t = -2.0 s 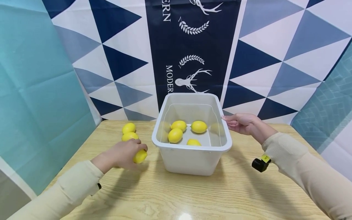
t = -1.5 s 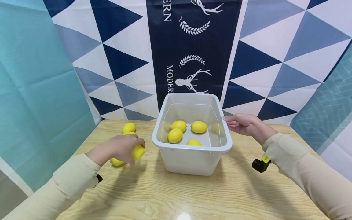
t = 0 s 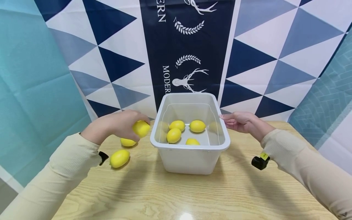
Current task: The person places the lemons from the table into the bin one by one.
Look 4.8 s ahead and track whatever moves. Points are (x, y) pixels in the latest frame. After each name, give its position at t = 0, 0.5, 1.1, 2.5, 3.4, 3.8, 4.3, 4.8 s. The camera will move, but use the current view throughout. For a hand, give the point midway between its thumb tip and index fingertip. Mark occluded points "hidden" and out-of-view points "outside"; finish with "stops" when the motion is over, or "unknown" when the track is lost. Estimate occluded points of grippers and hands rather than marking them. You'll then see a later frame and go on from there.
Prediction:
yellow lemon: (140, 128) (148, 122) (157, 114) (179, 107) (187, 107) (191, 130) (206, 143) (206, 143)
left hand: (149, 132) (156, 126) (164, 119) (186, 111) (196, 110) (193, 101) (179, 96) (158, 99)

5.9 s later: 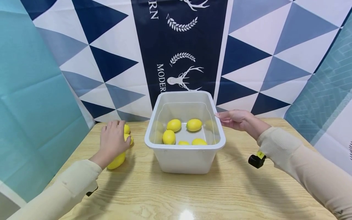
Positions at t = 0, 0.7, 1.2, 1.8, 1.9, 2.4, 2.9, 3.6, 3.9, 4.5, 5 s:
yellow lemon: (116, 161) (116, 161) (116, 161) (117, 157) (116, 157) (116, 155) (115, 155) (116, 156) (117, 156) (121, 154) (124, 153)
left hand: (132, 130) (130, 149) (126, 156) (124, 157) (124, 157) (123, 155) (123, 155) (123, 157) (126, 155) (130, 153) (133, 152)

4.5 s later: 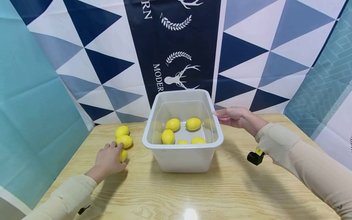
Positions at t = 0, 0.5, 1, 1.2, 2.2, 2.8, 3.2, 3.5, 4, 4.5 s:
yellow lemon: (120, 156) (122, 154) (124, 149) (126, 146) (129, 139) (131, 132) (132, 126) (132, 121) (136, 116) (141, 106)
left hand: (129, 154) (132, 153) (132, 148) (133, 145) (136, 139) (139, 132) (140, 127) (140, 122) (144, 119) (149, 110)

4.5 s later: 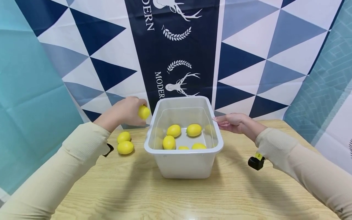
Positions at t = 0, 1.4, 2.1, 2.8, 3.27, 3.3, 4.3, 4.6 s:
yellow lemon: (143, 112) (182, 111) (181, 135) (188, 138) stops
left hand: (151, 116) (188, 114) (186, 109) (150, 107) (139, 125) (139, 126) (132, 148) (134, 148)

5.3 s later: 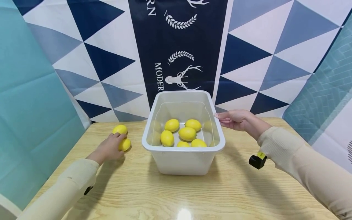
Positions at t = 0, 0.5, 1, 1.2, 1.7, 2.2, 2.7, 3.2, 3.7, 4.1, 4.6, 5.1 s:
yellow lemon: (123, 145) (124, 145) (125, 145) (126, 146) (126, 148) (125, 152) (125, 151) (126, 150) (126, 147) (127, 146) stops
left hand: (129, 144) (132, 145) (133, 145) (133, 146) (133, 149) (132, 154) (133, 154) (134, 152) (133, 149) stops

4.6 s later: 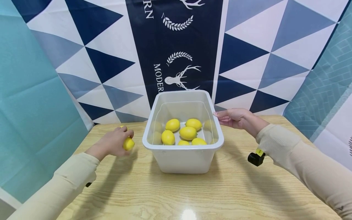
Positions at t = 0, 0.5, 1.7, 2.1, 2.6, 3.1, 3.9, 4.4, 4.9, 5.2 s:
yellow lemon: (128, 144) (127, 143) (126, 135) (125, 129) (127, 124) (132, 122) (146, 116) (157, 113) (171, 111) (176, 111)
left hand: (135, 146) (134, 146) (133, 138) (133, 132) (135, 128) (139, 125) (153, 120) (164, 117) (178, 114) (183, 114)

